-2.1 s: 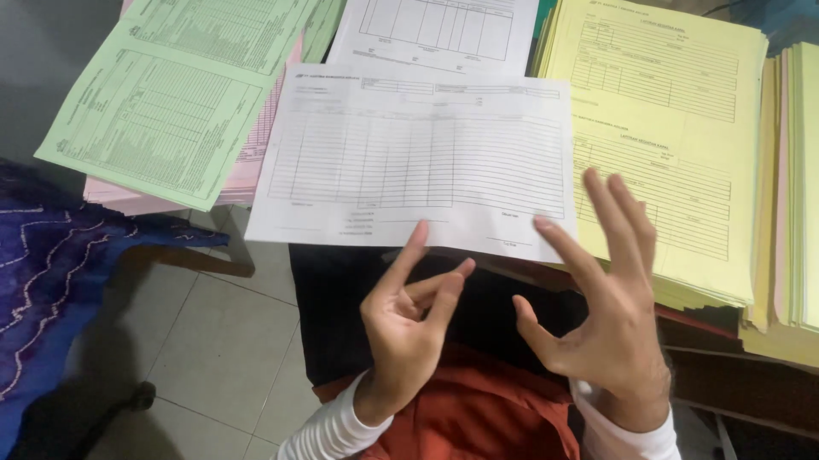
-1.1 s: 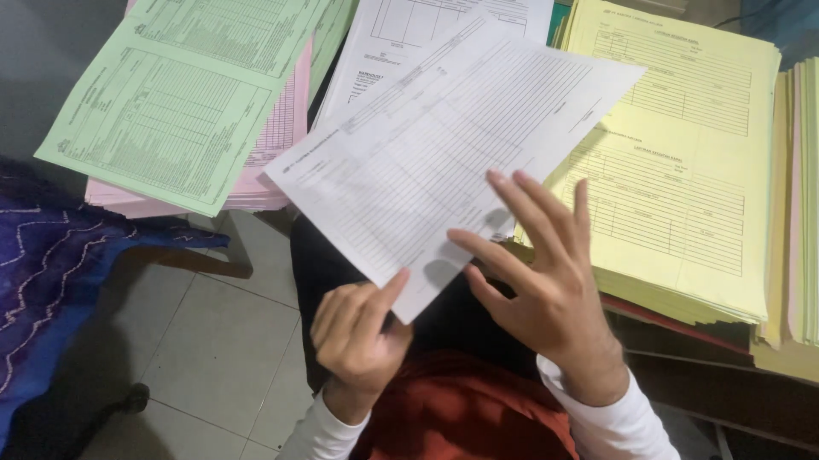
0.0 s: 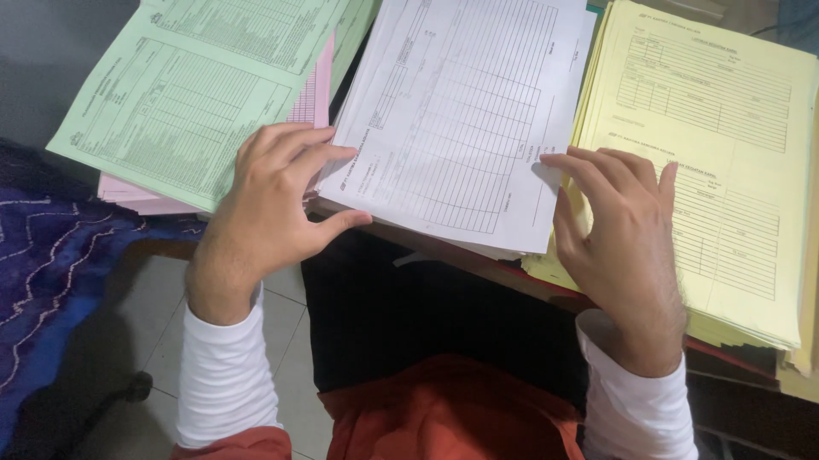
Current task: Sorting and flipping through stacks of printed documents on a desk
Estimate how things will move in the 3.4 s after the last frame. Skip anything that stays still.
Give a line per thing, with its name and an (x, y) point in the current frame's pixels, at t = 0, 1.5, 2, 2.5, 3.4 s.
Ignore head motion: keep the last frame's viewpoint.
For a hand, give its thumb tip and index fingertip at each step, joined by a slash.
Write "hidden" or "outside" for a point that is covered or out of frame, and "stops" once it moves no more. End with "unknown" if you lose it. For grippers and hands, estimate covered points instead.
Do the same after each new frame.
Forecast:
white ruled table form: (463, 109) (455, 107) (455, 108) (461, 115) (449, 95)
right hand: (563, 203)/(544, 165) (460, 265)/(501, 168) (465, 267)/(508, 154) (461, 242)/(473, 199) (459, 246)/(485, 202)

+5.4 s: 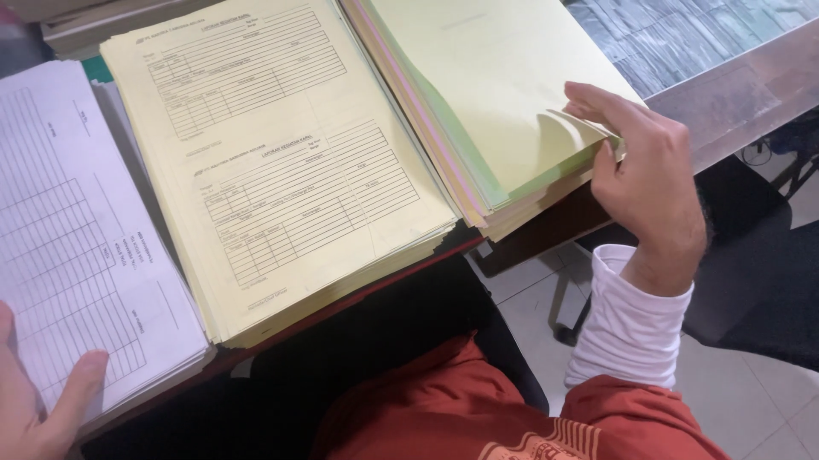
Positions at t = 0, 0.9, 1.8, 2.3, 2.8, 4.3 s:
pale yellow grid form: (499, 70) (435, 73) (291, 145) (295, 147) stops
light blue sheet: hidden (472, 77) (472, 77) (472, 77) (472, 77) (514, 59)
left hand: (100, 347)/(42, 329) (310, 344)/(231, 265) (191, 162)/(103, 139) unknown
right hand: (612, 144)/(568, 90) (502, 164)/(508, 137) (397, 242)/(358, 249) (369, 278)/(356, 255) (429, 240)/(433, 211) (625, 147)/(583, 128)

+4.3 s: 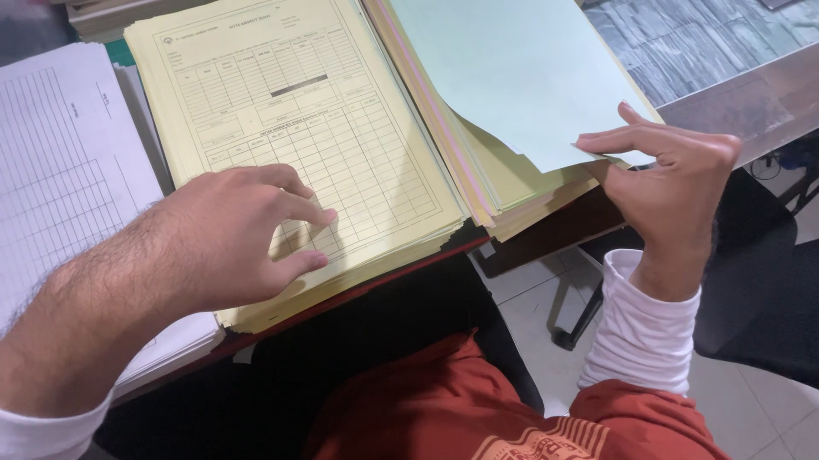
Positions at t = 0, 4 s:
left hand: (323, 261)/(328, 226) outside

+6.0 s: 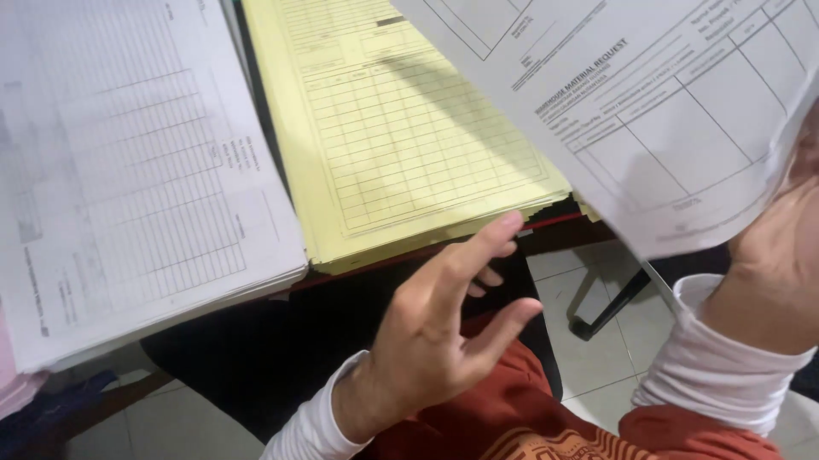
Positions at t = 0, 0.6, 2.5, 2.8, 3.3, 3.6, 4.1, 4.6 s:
white warehouse material request form: (640, 70) (284, 154) (112, 137) stops
yellow stock issue note: hidden hidden (640, 47) (686, 54) (657, 48) (602, 70) (489, 117) (419, 121)
left hand: (538, 307)/(503, 233) (246, 319)/(177, 241) (201, 293)/(177, 297) (527, 248)/(506, 233) (594, 243)/(599, 226) (536, 243)/(539, 200) (459, 228)/(415, 165) (390, 202)/(301, 130)
right hand: outside (473, 269)/(536, 206) (653, 146)/(682, 105) (682, 123)/(696, 81) (710, 86)/(714, 71) unknown

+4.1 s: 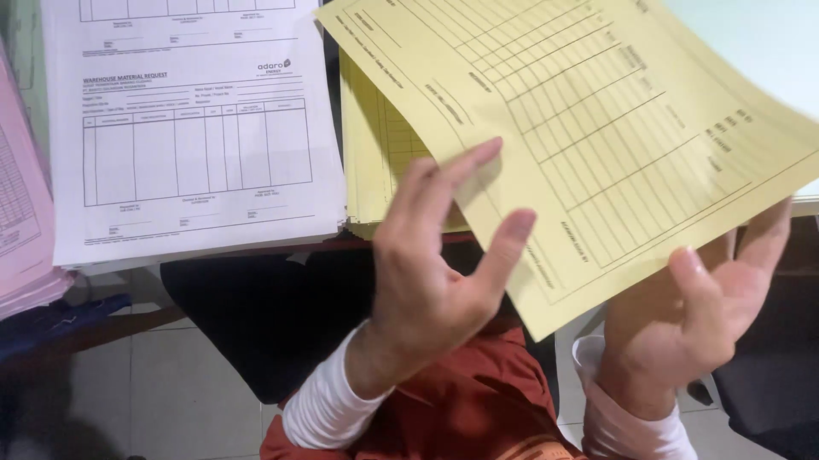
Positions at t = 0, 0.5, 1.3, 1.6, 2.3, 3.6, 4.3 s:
yellow stock issue note: (576, 115) (490, 110) (475, 47) stops
pale mint lined sheet: (761, 51) (761, 51) (761, 51) (761, 51) (761, 51) outside (753, 186)
left hand: (529, 218)/(493, 147) (467, 176)/(389, 89) (440, 214)/(443, 195) (434, 202)/(438, 191) (433, 206)/(433, 191) (439, 200)/(427, 194) (665, 341)/(648, 268)
right hand: (678, 260)/(748, 178) (566, 209)/(550, 213) (719, 163)/(764, 124) (711, 163)/(742, 131) (701, 162)/(736, 138) outside (795, 268)/(790, 204)

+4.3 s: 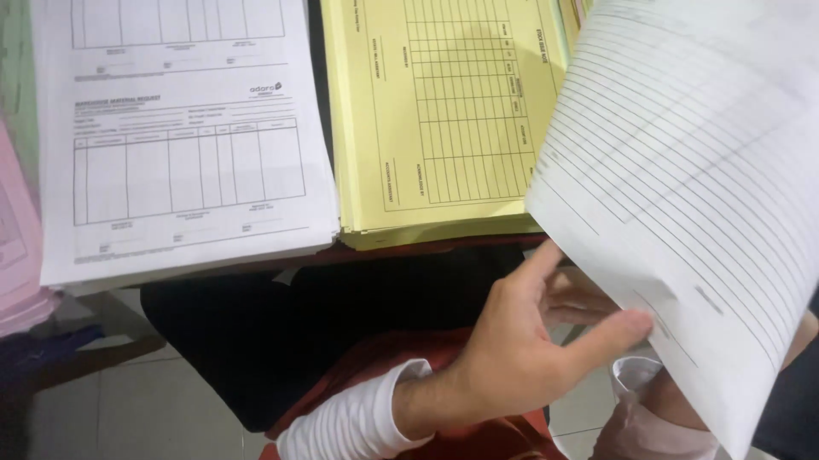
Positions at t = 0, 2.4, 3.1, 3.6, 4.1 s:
thin white table form: hidden (555, 134) (292, 211) (178, 197) (81, 110)
left hand: (638, 325)/(619, 264) (399, 201)/(381, 155) (69, 270)/outside (116, 251)/(130, 232) (37, 326)/outside
right hand: (743, 258)/(733, 203) (578, 306)/(600, 264) (520, 229)/(540, 229) (246, 335)/(239, 324) (151, 219)/(103, 217)

